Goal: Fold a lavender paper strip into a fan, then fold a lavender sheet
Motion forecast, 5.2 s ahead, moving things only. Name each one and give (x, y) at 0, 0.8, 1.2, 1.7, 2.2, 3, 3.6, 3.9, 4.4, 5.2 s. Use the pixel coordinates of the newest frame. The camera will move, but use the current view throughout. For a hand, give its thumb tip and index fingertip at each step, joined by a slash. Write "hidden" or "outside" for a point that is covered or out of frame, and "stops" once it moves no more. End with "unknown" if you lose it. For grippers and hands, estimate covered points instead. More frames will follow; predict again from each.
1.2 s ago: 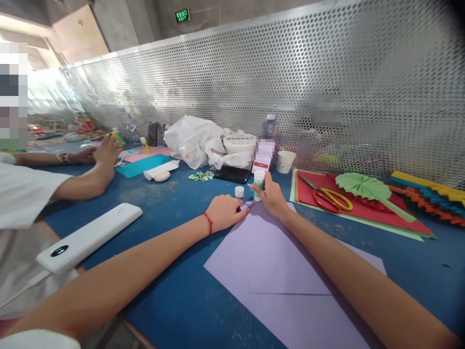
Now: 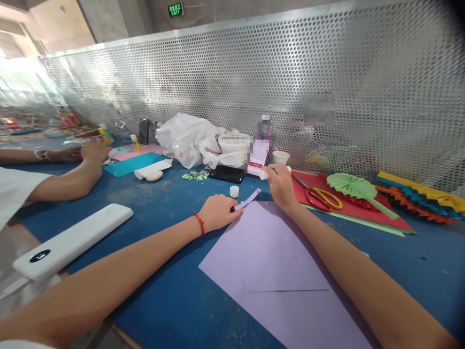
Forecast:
pleated lavender paper fan: (248, 200) (247, 189) (257, 189) (255, 192) (246, 193) (244, 193) (241, 196) (243, 198) (247, 199) (241, 201)
left hand: (240, 212)/(232, 209) (243, 198)/(238, 204) (242, 194)/(240, 197) (240, 192)/(240, 194) (246, 198)/(243, 198) (249, 201)/(245, 198) (247, 194)/(243, 192) (244, 189)/(241, 194) (244, 189)/(242, 194) (243, 213)/(241, 198)
right hand: (262, 175)/(262, 170) (262, 181)/(261, 175) (258, 190)/(258, 189) (262, 187)/(256, 187) (252, 198)/(246, 188) (251, 201)/(242, 191) (247, 207)/(237, 203) (244, 209)/(239, 201) (250, 204)/(245, 202) (247, 205)/(251, 211)

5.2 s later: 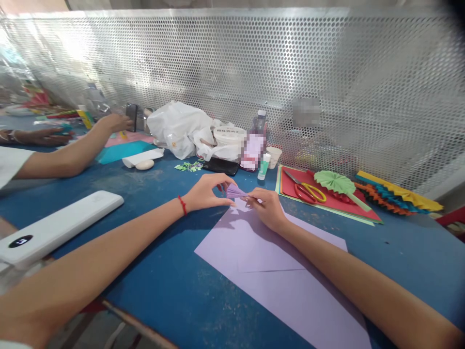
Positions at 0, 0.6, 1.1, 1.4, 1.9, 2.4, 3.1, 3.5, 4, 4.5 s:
pleated lavender paper fan: (235, 192) (237, 190) (235, 193) (240, 201) (241, 197) (237, 189) (237, 193) (238, 190) (233, 189) (238, 194)
left hand: (237, 203)/(235, 189) (243, 194)/(240, 189) (247, 202)/(237, 202) (248, 213)/(237, 214) (252, 210)/(244, 210) (240, 182)/(241, 187) (242, 190)/(242, 195) (242, 185)/(243, 191) (245, 195)/(247, 191) (246, 191)/(235, 203)
right hand: (241, 195)/(244, 202) (240, 196)/(240, 204) (246, 187)/(237, 191) (238, 192)/(235, 202) (235, 194)/(233, 204) (237, 195)/(236, 206) (237, 203)/(238, 212) (236, 198)/(241, 212) (234, 200)/(239, 212) (229, 208)/(233, 209)

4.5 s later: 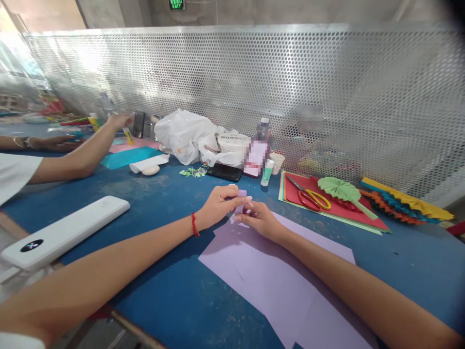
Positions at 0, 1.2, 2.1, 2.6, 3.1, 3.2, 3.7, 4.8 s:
pleated lavender paper fan: (243, 201) (249, 196) (245, 183) (242, 180) (243, 180) (242, 179) (239, 195) (241, 206)
left hand: (251, 198)/(240, 209) (252, 203)/(244, 210) (239, 179)/(238, 186) (232, 177)/(233, 180) (233, 176)/(233, 180) (234, 177)/(234, 180) (237, 183)/(236, 186) (242, 191)/(239, 196)
right hand: (234, 215)/(237, 215) (254, 193)/(252, 188) (239, 203)/(242, 210) (244, 197)/(243, 202) (243, 196)/(242, 202) (248, 192)/(245, 198) (253, 193)/(250, 192) (242, 203)/(243, 200)

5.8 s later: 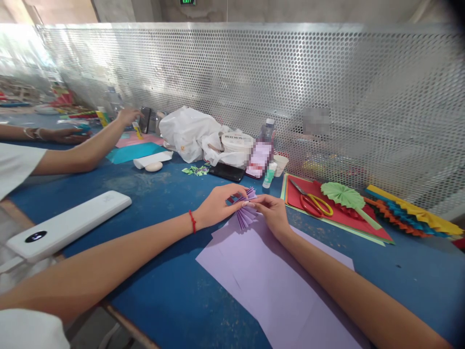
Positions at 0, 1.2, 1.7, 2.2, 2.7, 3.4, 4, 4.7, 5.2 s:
pleated lavender paper fan: (246, 209) (247, 198) (244, 199) (244, 194) (247, 203) (243, 217) (245, 221) (255, 218) (249, 189)
left hand: (246, 202)/(247, 199) (244, 196)/(245, 194) (241, 200)/(244, 200) (240, 195)/(246, 195) (247, 197)/(246, 195) (249, 202)/(248, 202) (253, 205)/(249, 206) (247, 198)/(247, 197) (236, 181)/(232, 180)
right hand: (249, 199)/(249, 201) (248, 206)/(254, 209) (250, 207)/(251, 209) (251, 206)/(252, 208) (252, 204)/(254, 202) (254, 209)/(254, 214) (246, 209)/(253, 216) (267, 190)/(261, 200) (260, 189)/(254, 191)

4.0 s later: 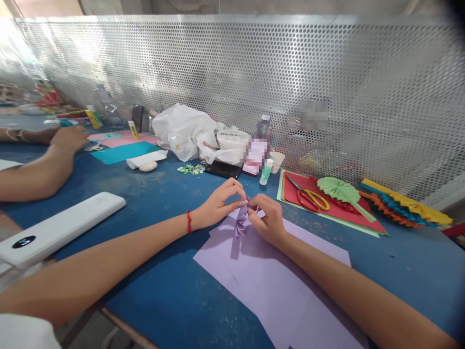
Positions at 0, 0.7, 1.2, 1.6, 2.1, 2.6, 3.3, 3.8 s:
pleated lavender paper fan: (242, 218) (253, 215) (244, 187) (242, 179) (241, 174) (243, 178) stops
left hand: (249, 202)/(245, 204) (243, 195)/(244, 194) (232, 179)/(228, 178) (231, 178)/(228, 177) (223, 170)/(224, 171) (227, 176)/(228, 177) (223, 173)/(223, 175) (237, 185)/(235, 185)
right hand: (243, 207)/(250, 213) (263, 186)/(257, 197) (256, 186)/(251, 188) (252, 186)/(252, 188) (256, 185)/(253, 185) (262, 181)/(258, 182) (255, 184)/(251, 186) (255, 185)/(251, 187)

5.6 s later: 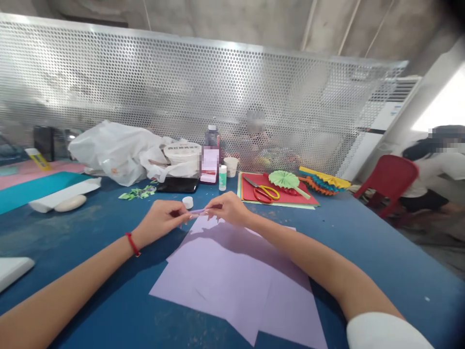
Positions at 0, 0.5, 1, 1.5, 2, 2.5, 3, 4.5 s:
pleated lavender paper fan: (198, 211) (218, 191) (239, 170) stops
lavender paper sheet: (225, 272) (225, 272) (233, 272) (235, 270) (229, 269) (229, 269) (232, 271) (242, 263)
left hand: (196, 217)/(183, 226) (195, 227)/(179, 233) (205, 254)/(219, 226) (207, 233)/(214, 215) (169, 190)/(177, 192) (170, 190)/(179, 194) (223, 243)/(228, 219) (220, 247)/(220, 207)

